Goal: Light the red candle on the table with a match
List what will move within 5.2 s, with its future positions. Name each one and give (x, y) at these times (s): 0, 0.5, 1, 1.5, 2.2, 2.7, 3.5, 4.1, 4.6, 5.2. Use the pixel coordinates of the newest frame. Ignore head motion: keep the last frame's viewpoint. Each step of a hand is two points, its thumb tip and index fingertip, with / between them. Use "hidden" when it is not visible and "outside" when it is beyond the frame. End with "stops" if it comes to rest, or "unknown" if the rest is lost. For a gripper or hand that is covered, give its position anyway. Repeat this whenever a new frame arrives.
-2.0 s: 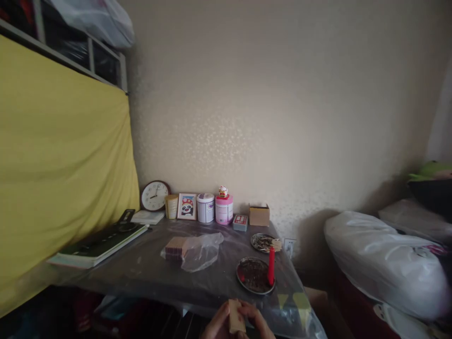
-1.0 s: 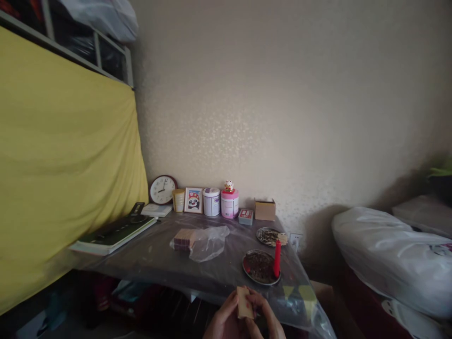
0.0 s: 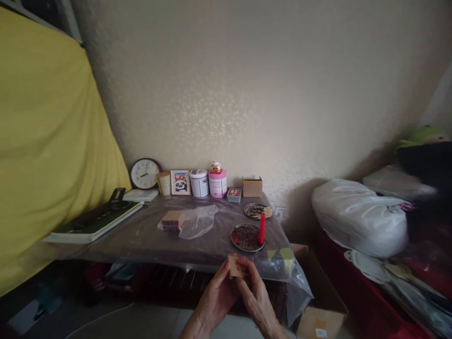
small brown matchbox: (236, 266) (237, 275) (241, 283) (241, 283) (234, 281) (232, 283) (234, 290) stops
left hand: (229, 263)/(237, 256) (230, 267)/(239, 261) (235, 273)/(244, 268) (235, 274)/(245, 269) (230, 273)/(239, 265) (229, 276)/(239, 267) (235, 276)/(243, 275) (235, 277)/(244, 278) (240, 286)/(243, 275) (238, 289)/(242, 272)
right hand: (238, 276)/(236, 260) (246, 262)/(244, 267) (247, 264)/(246, 271) (247, 263)/(247, 270) (249, 265)/(248, 269) (246, 269)/(244, 272) (245, 281)/(238, 284) (246, 283)/(242, 289) (247, 281)/(244, 290) (248, 278)/(244, 280)

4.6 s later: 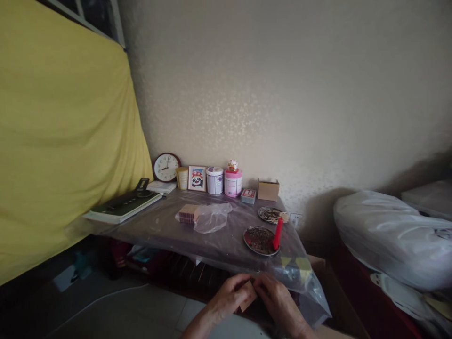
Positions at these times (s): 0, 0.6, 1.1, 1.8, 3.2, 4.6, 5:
small brown matchbox: (248, 297) (248, 295) (246, 290) (247, 293) (244, 284) (248, 279) (251, 277)
left hand: (252, 289)/(256, 279) (251, 292)/(255, 276) (249, 286)/(252, 271) (249, 289)/(251, 274) (245, 280)/(242, 265) (246, 275)/(247, 267) (250, 283)/(252, 269)
right hand: (259, 286)/(256, 295) (261, 283)/(256, 284) (267, 269)/(268, 277) (265, 271)/(266, 275) (250, 305)/(250, 267) (253, 290)/(250, 276) (256, 283)/(253, 274)

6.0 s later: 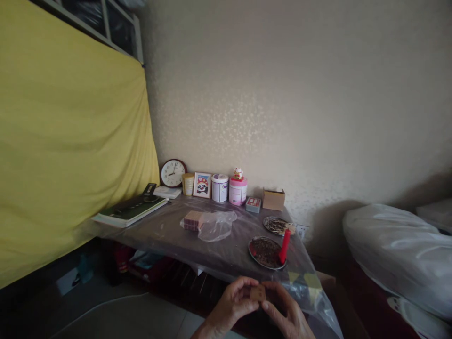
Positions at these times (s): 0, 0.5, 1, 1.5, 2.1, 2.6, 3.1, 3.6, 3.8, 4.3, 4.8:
small brown matchbox: (257, 294) (252, 287) (252, 288) (252, 288) (253, 286) (254, 284) stops
left hand: (259, 305)/(259, 286) (251, 290)/(252, 282) (252, 290)/(253, 283) (252, 290)/(253, 283) (253, 288)/(255, 284) stops
right hand: (264, 302)/(259, 289) (277, 286)/(274, 281) (273, 288)/(270, 283) (272, 288)/(271, 283) (271, 284)/(268, 283) stops

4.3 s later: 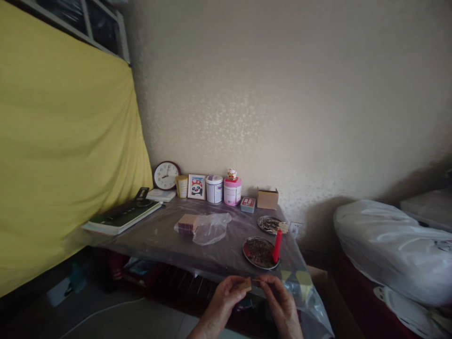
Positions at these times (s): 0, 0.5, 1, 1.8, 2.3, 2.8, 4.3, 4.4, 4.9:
small brown matchbox: (246, 284) (246, 284) (246, 282) (254, 294) (254, 295) (254, 295) (251, 293) (253, 294) (241, 285)
wooden matchstick: (255, 280) (255, 280) (255, 279) (264, 292) (260, 291) (271, 289) (269, 292) (259, 290) (281, 286)
left hand: (245, 290)/(247, 281) (244, 288)/(246, 282) (242, 282)/(246, 278) (249, 293)/(252, 287) (252, 292)/(253, 289) (250, 295)/(253, 292) (247, 293)/(250, 289) (248, 292)/(252, 289) (235, 288)/(237, 284)
right hand: (262, 285)/(259, 282) (262, 284)/(260, 281) (263, 283)/(259, 282) (275, 300)/(271, 294) (272, 308)/(265, 303) (281, 299)/(277, 294) (281, 309)/(274, 304) (272, 306)/(267, 304) (290, 292)/(288, 293)

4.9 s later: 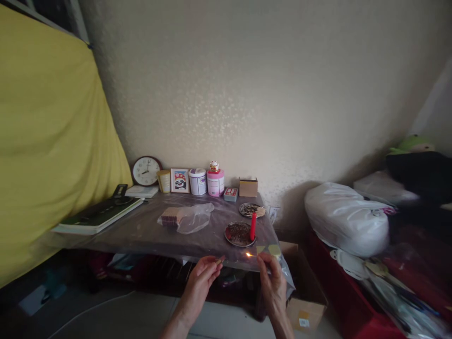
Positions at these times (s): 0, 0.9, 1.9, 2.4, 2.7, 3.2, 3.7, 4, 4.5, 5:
small brown matchbox: (220, 260) (211, 245) stops
wooden matchstick: (253, 256) (257, 254) (261, 235) (263, 226) (265, 219) (266, 210) stops
left hand: (214, 263)/(216, 260) (207, 245)/(209, 242) (202, 247)/(204, 244) stops

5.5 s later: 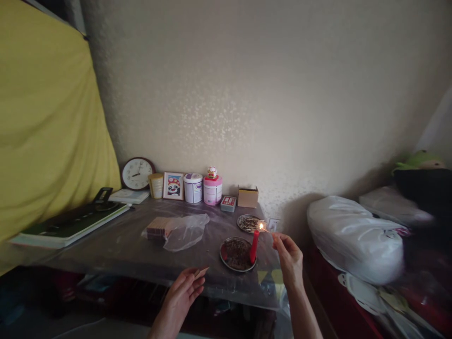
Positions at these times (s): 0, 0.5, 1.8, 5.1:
small brown matchbox: (201, 273) (201, 273) (201, 274) (219, 302)
wooden matchstick: (267, 231) (263, 231) (309, 232) hidden
left hand: (193, 274)/(197, 269) (192, 273)/(198, 267) (193, 274)/(199, 268) (221, 311)/(221, 294)
right hand: (274, 235)/(273, 239) (272, 235)/(270, 239) (308, 237)/(304, 243) unknown

